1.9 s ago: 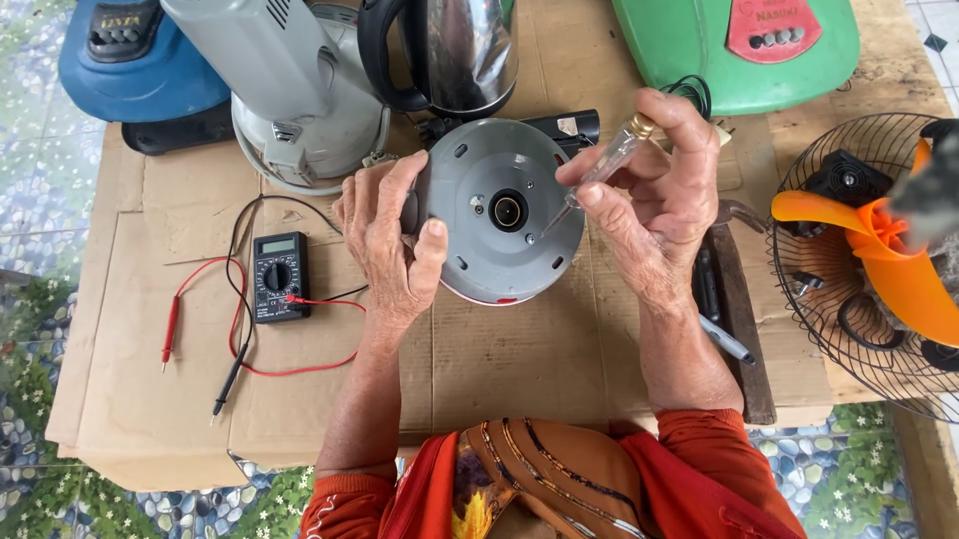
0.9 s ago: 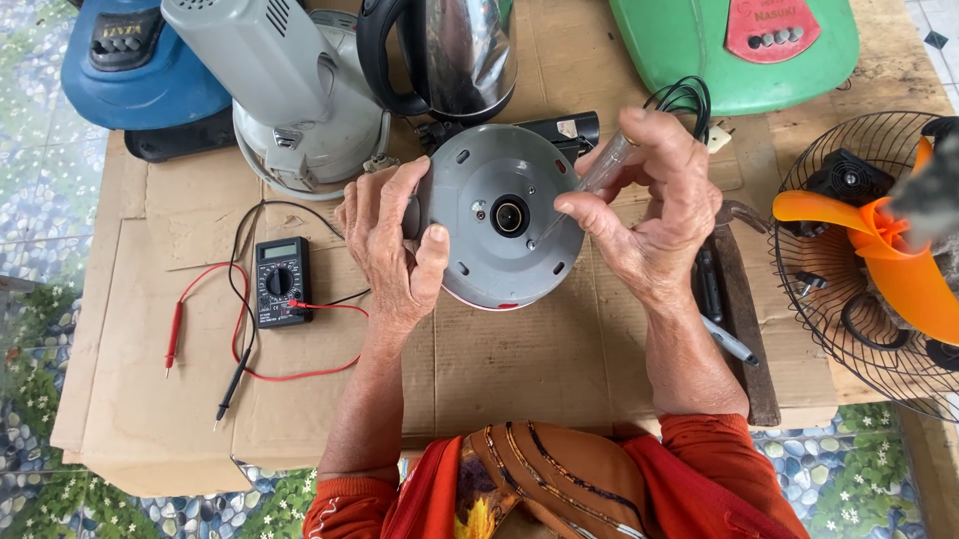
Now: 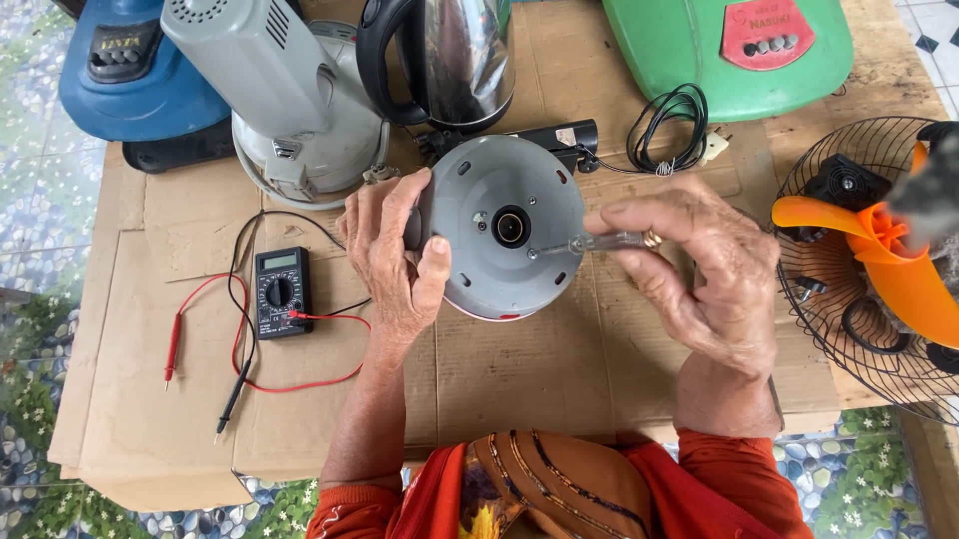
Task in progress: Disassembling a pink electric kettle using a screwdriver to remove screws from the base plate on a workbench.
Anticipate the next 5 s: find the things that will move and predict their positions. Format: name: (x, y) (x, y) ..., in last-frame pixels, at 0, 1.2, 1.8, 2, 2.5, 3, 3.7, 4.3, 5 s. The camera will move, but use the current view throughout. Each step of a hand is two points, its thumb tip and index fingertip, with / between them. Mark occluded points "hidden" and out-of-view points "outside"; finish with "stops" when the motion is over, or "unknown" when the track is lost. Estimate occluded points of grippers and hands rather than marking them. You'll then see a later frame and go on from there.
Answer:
pink electric kettle with grey base: (499, 228) (503, 227) (504, 226) (505, 225) (505, 226) (507, 226) (507, 219) (515, 218) (521, 219)
clear-handled tester screwdriver: (602, 243) (609, 261) (607, 258) (611, 264) (613, 269) (609, 260) (616, 253) (635, 250) (637, 267)
left hand: (439, 237)/(429, 177) (439, 236)/(429, 175) (439, 235)/(430, 173) (440, 234)/(430, 173) (441, 235)/(433, 174) (441, 234)/(432, 172) (441, 225)/(430, 165) (458, 222)/(446, 163) (467, 219)/(455, 161)
right hand: (615, 250)/(615, 208) (614, 271)/(620, 232) (601, 274)/(605, 247) (594, 269)/(616, 250) (588, 279)/(599, 245) (609, 275)/(618, 264) (597, 276)/(650, 232) (633, 264)/(659, 228) (614, 278)/(665, 257)

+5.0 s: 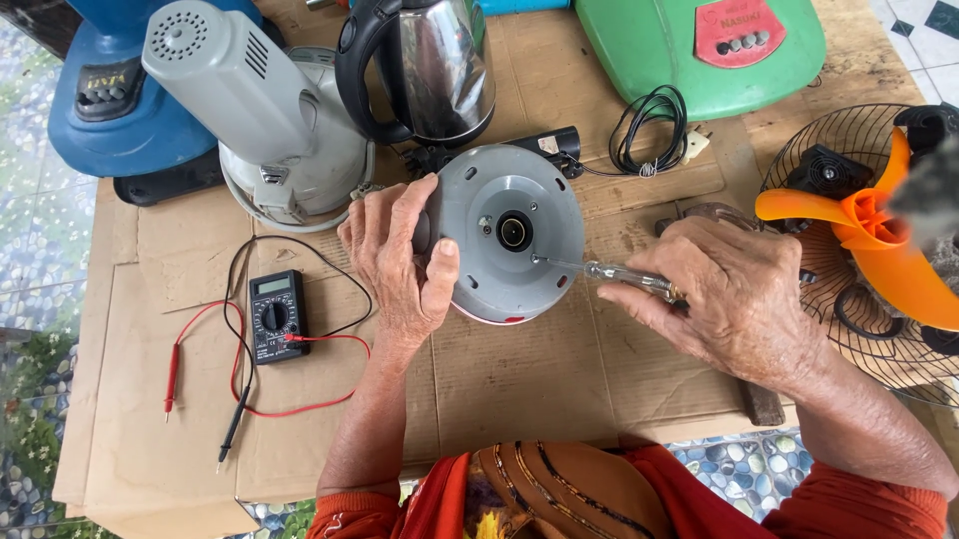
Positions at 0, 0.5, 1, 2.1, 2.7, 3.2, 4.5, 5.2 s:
clear-handled tester screwdriver: (617, 275) (611, 264) (612, 257) (625, 264) (627, 268) (626, 264) (610, 266) (606, 266)
left hand: (446, 240)/(433, 182) (427, 234)/(415, 177) (430, 234)/(417, 177) (456, 248)/(447, 186) stops
right hand: (596, 288)/(644, 264) (594, 277)/(652, 259) (602, 273)/(646, 240) (627, 272)/(656, 247) (627, 275)/(652, 249) (632, 272)/(656, 248) (596, 275)/(657, 255) (595, 280)/(656, 258)

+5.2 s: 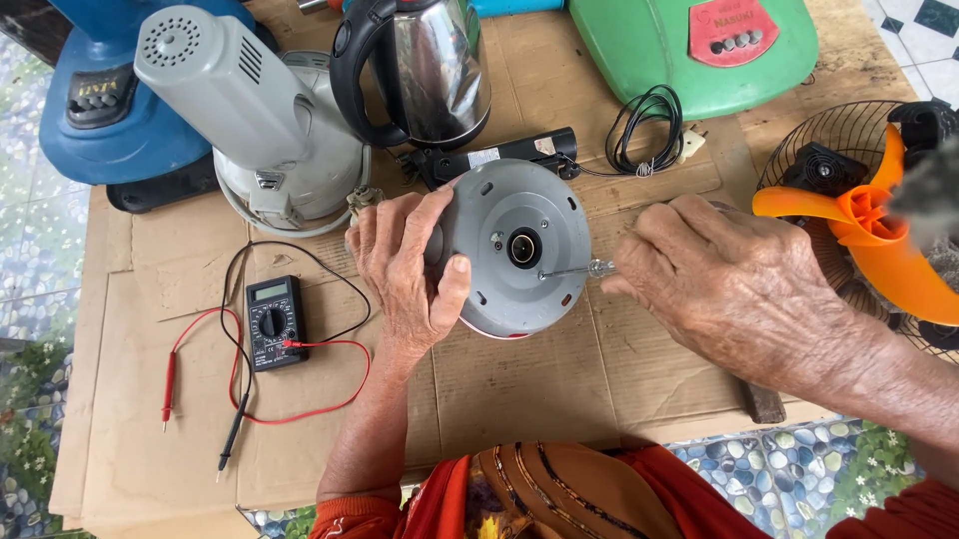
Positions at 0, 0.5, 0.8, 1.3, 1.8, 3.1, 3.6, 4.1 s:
clear-handled tester screwdriver: (607, 268) (603, 270) (600, 272) (594, 275) (593, 276) (593, 277) (599, 273) (587, 277)
right hand: (597, 282)/(658, 259) (613, 250)/(637, 259) (590, 281)/(652, 274) (628, 243)/(622, 265) (611, 256)/(626, 272) (644, 238)/(621, 265) (586, 275)/(652, 278) (647, 256)/(614, 269)

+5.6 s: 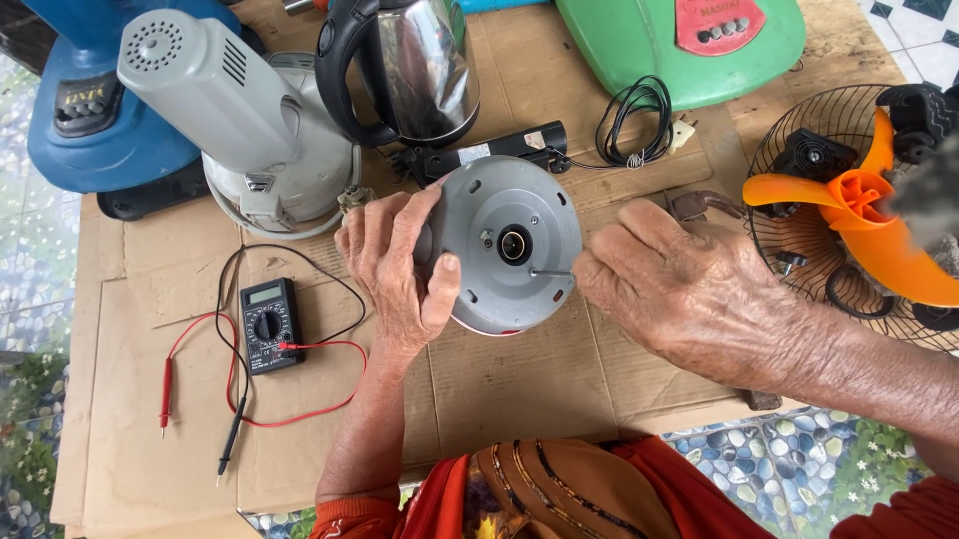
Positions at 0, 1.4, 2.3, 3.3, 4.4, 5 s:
pink electric kettle with grey base: (501, 246) (483, 265) (495, 263) (475, 279) (490, 214) (461, 215)
clear-handled tester screwdriver: (575, 274) (576, 222) (588, 243) (603, 245) (625, 180) (568, 178)
left hand: (450, 255)/(439, 189) (401, 297)/(382, 201) (494, 276)/(463, 235) (523, 328)/(536, 300) (436, 241)/(411, 193) (498, 290)/(411, 139)
right hand: (613, 243)/(611, 269) (523, 288)/(561, 224) (581, 254)/(578, 249) (597, 265)/(588, 239) (614, 209)/(606, 178) (571, 203)/(559, 166)

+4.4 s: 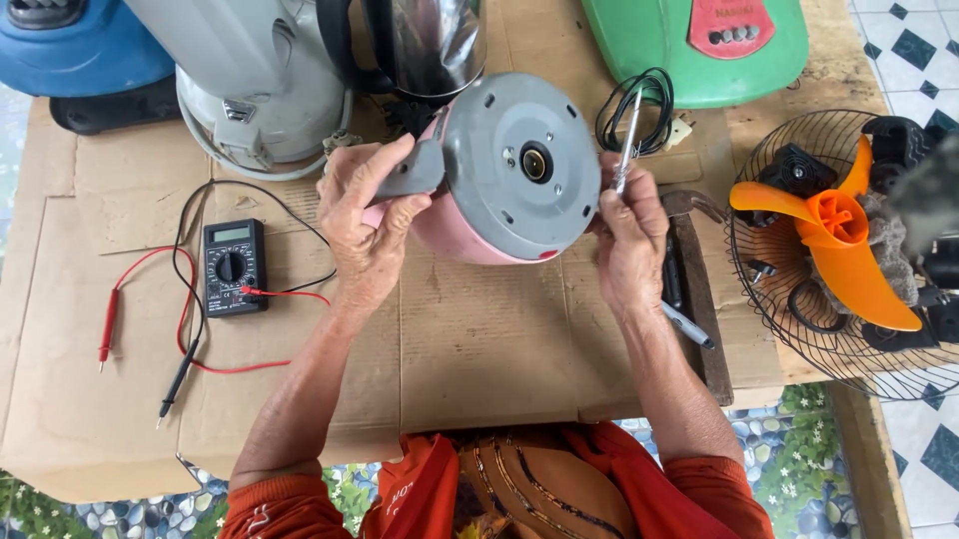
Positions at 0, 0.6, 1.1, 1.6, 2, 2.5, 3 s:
pink electric kettle with grey base: (487, 177) (460, 169) (450, 191) (453, 204) (442, 207) (499, 198) (504, 202)
clear-handled tester screwdriver: (623, 165) (573, 148) (565, 135) (543, 133) (596, 73) (673, 67) (637, 135)
left hand: (430, 194)/(410, 138) (488, 251)/(419, 77) (488, 284)/(412, 127) (453, 309)/(357, 151) (444, 306)/(336, 161) (486, 287)/(428, 119) (485, 288)/(439, 117)
right hand: (609, 193)/(605, 161) (574, 174)/(565, 136) (566, 168)/(558, 115) (521, 155)/(524, 117) (608, 111)/(603, 62) (681, 128)/(690, 55) (674, 124)/(658, 107)

